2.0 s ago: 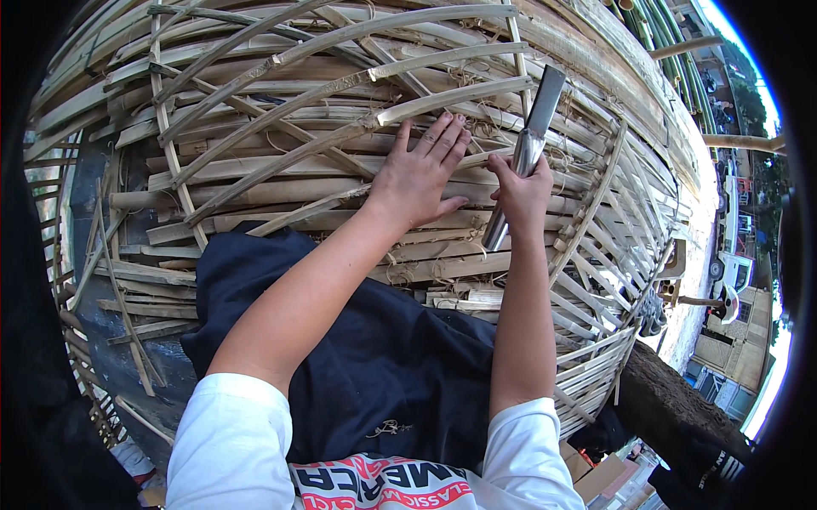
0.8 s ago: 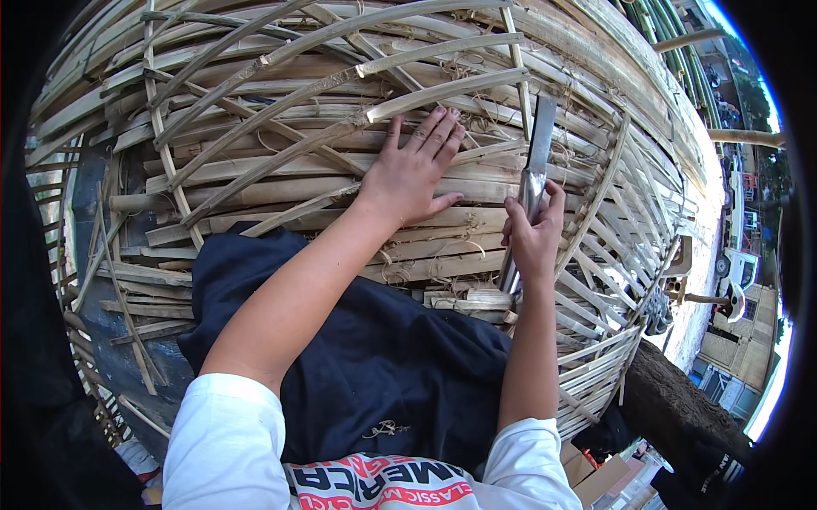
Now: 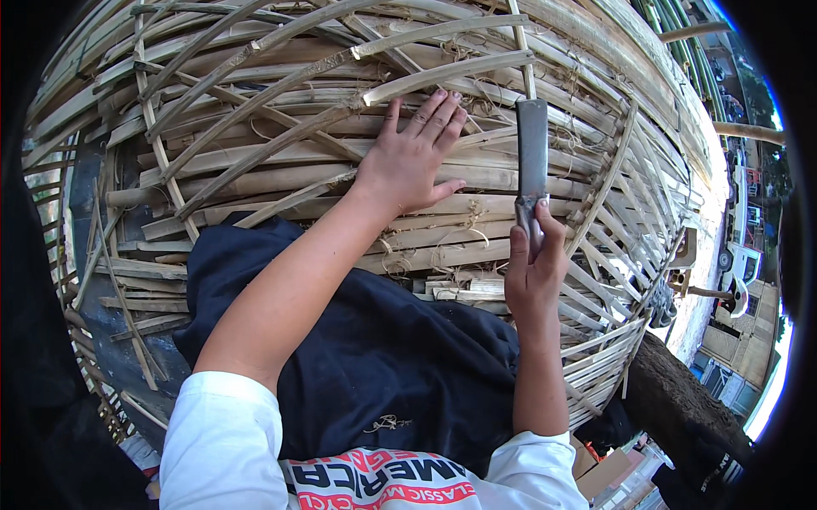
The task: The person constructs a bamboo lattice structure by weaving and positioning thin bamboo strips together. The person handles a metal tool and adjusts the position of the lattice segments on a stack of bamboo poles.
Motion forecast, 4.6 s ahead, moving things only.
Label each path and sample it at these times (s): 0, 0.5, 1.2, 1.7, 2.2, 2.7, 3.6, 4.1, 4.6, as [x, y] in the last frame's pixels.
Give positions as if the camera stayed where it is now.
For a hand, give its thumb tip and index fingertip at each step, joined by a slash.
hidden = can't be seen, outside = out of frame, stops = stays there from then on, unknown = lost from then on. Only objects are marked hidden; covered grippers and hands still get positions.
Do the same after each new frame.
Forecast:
metal knife with tubular steel handle: [532, 204] [506, 199] [500, 202] [496, 202] [504, 206] [521, 203] [543, 228] [527, 252] [520, 251]
left hand: [462, 182]/[462, 111] [462, 182]/[461, 111] [462, 180]/[464, 108] [456, 178]/[458, 108] [458, 177]/[459, 109] [462, 182]/[466, 105] [453, 169]/[459, 103] [451, 149]/[467, 97] [452, 145]/[464, 103]
right hand: [510, 229]/[526, 205] [502, 215]/[518, 193] [490, 226]/[503, 204] [489, 227]/[503, 204] [488, 232]/[505, 207] [503, 223]/[521, 201] [517, 251]/[548, 228] [508, 270]/[521, 253] [502, 269]/[515, 253]

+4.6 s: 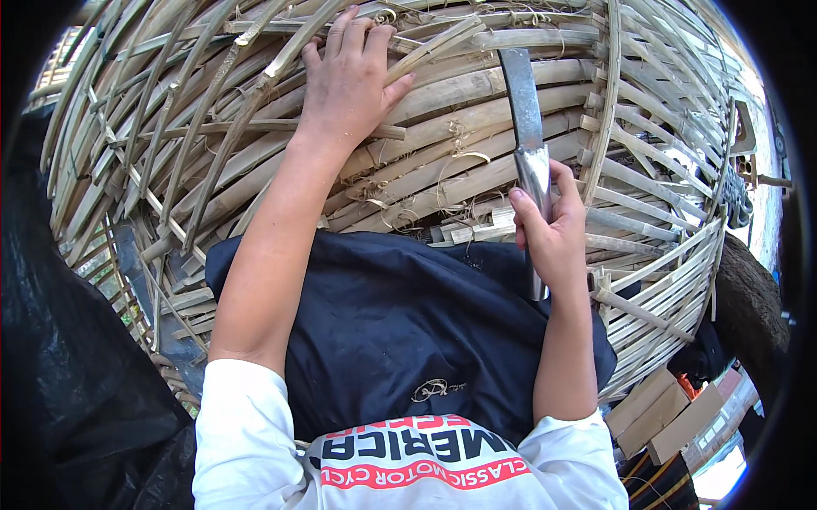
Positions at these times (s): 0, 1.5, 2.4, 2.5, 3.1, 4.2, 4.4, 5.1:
metal knife with tubular steel handle: [532, 163] [482, 123] [495, 108] [522, 110] [551, 129] [561, 117] [515, 95] [538, 104]
left hand: [406, 74]/[391, 26] [394, 90]/[366, 29] [393, 96]/[366, 30] [398, 90]/[371, 27] unknown
right hand: [513, 191]/[529, 167] [487, 164]/[486, 130] [491, 161]/[503, 119] [509, 161]/[528, 118] [510, 158]/[524, 116] [543, 156]/[567, 115] [522, 144]/[542, 116] [520, 148]/[548, 114]

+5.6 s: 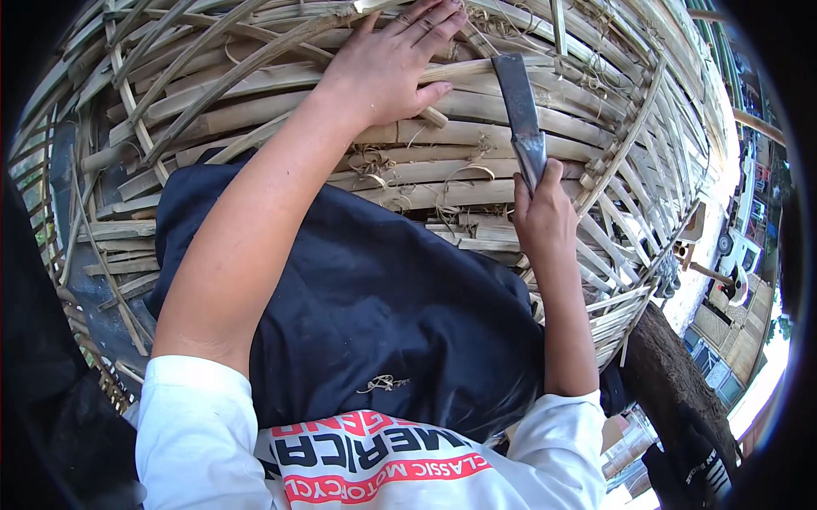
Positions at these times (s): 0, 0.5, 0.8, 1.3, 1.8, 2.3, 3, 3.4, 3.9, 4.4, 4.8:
metal knife with tubular steel handle: [529, 142] [547, 143] [549, 159] [510, 159] [508, 155] [507, 153] [511, 159] [511, 157] [513, 148] [523, 152] [532, 152]
left hand: [457, 95]/[472, 23] [447, 88]/[465, 22] [443, 82]/[466, 16] [430, 77]/[457, 27] [428, 77]/[453, 28] unknown
right hand: [522, 178]/[544, 169] [521, 173]/[542, 166] [532, 196]/[547, 192] [498, 193]/[523, 187] [495, 190]/[522, 180] [494, 188]/[517, 179] [503, 191]/[528, 170] [508, 192]/[526, 170] [514, 186]/[533, 157] [523, 186]/[542, 169] [532, 180]/[555, 160]

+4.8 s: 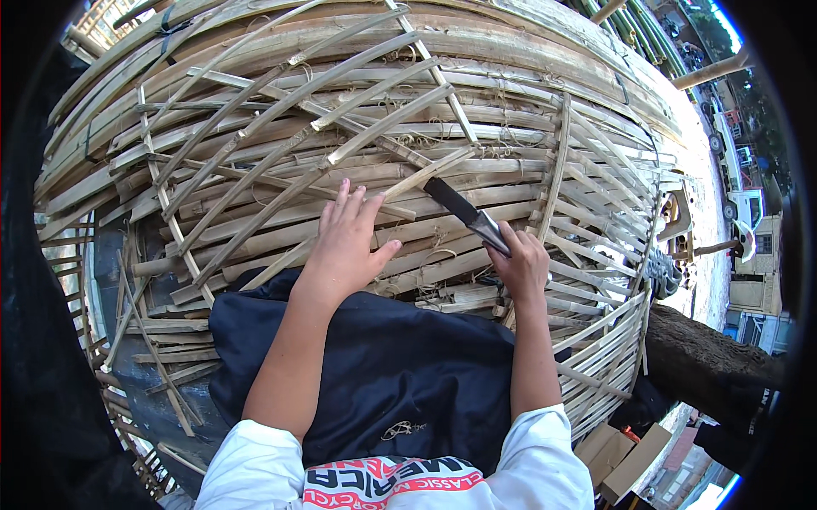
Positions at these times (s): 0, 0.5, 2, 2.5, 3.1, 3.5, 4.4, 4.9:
metal knife with tubular steel handle: [483, 224] [478, 226] [506, 186] [504, 184] [501, 188] [498, 201] [438, 241] [444, 237]
left hand: [392, 243]/[377, 194] [393, 228]/[379, 184] [383, 225]/[371, 183] [395, 215]/[373, 176] [385, 202]/[370, 170] [375, 195]/[364, 177] [376, 196]/[368, 179] [367, 182]/[348, 158]
right hand: [489, 246]/[501, 224] [482, 251]/[496, 231] [518, 196]/[525, 175] [518, 197]/[525, 172] [509, 204]/[520, 178] [498, 217]/[522, 200] [432, 261]/[442, 267] [441, 258]/[459, 257]

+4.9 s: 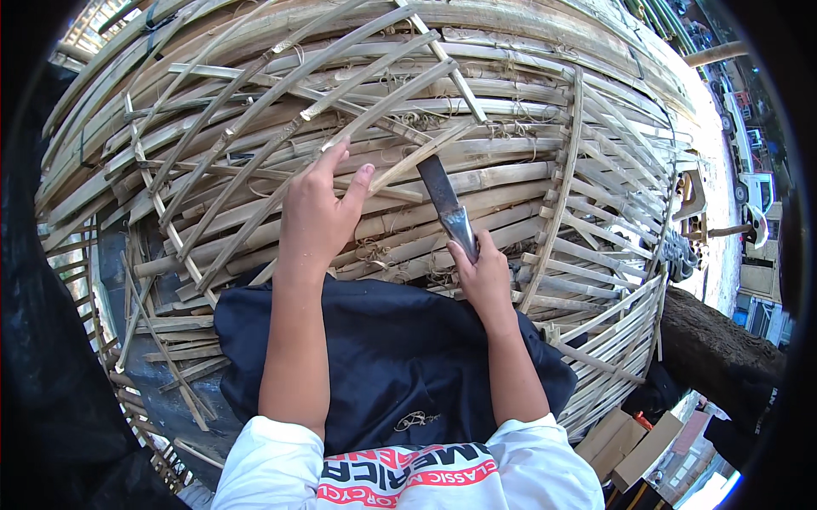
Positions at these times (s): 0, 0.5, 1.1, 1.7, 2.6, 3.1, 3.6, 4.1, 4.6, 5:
metal knife with tubular steel handle: [454, 219] [461, 227] [479, 231] [510, 228] [501, 133] [530, 144] [584, 173] [606, 337] [535, 286] [533, 294]
open bamboo lattice panel: [296, 125] [296, 125] [283, 142] [286, 152] [268, 148] [267, 140] [259, 133] [381, 143] [417, 165] [424, 175]
left hand: [368, 166]/[347, 141] [393, 195]/[383, 170] [379, 210]/[355, 208] [373, 243]/[357, 233] [351, 229]/[332, 214] [164, 244]/[152, 249] [131, 233]/[151, 258] [149, 165]/[161, 199] [256, 203]/[236, 170] [420, 326]/[421, 294]
right hand: [452, 243]/[471, 240] [461, 251]/[474, 248] [473, 254]/[479, 254] [494, 249]/[499, 253] [470, 164]/[481, 147] [482, 178]/[497, 158] [532, 197]/[548, 182] [569, 340]/[586, 333] [502, 304]/[518, 294] [500, 313]/[515, 304]

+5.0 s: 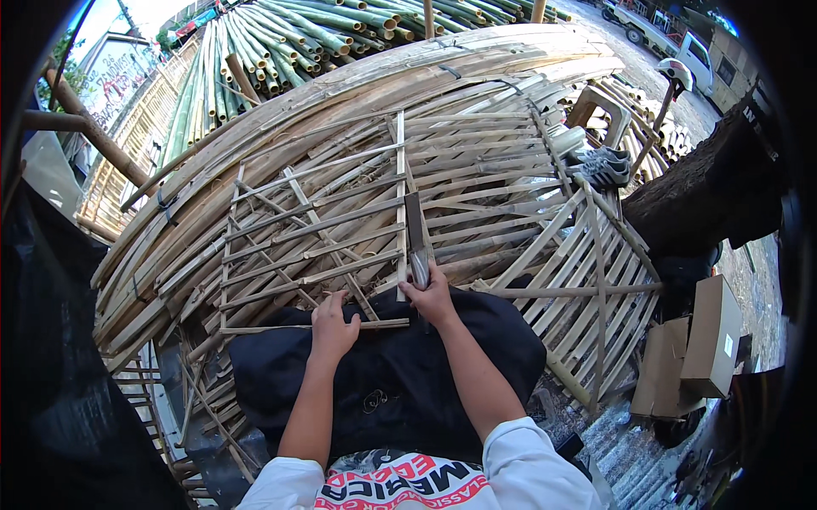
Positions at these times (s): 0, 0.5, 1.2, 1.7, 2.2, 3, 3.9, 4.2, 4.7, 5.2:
metal knife with tubular steel handle: [419, 259] [418, 259] [421, 259] [422, 260] [418, 279] [399, 318] [397, 349] [397, 355] stops
open bamboo lattice panel: [315, 227] [310, 243] [316, 244] [313, 243] [308, 251] [298, 271] [298, 286] [299, 290] stops
left hand: [357, 316]/[346, 293] [355, 299]/[345, 293] [377, 300]/[363, 294] [377, 289]/[365, 284] [367, 292]/[353, 297] [356, 332]/[335, 333] [351, 360]/[335, 360] [347, 361]/[331, 359] [348, 370]/[333, 369] [345, 371]/[333, 370]
right hand: [400, 281]/[412, 273] [398, 284]/[409, 275] [402, 282]/[411, 272] [404, 286]/[414, 273] [399, 306]/[408, 290] [387, 350]/[396, 329] [384, 384]/[395, 361] stops

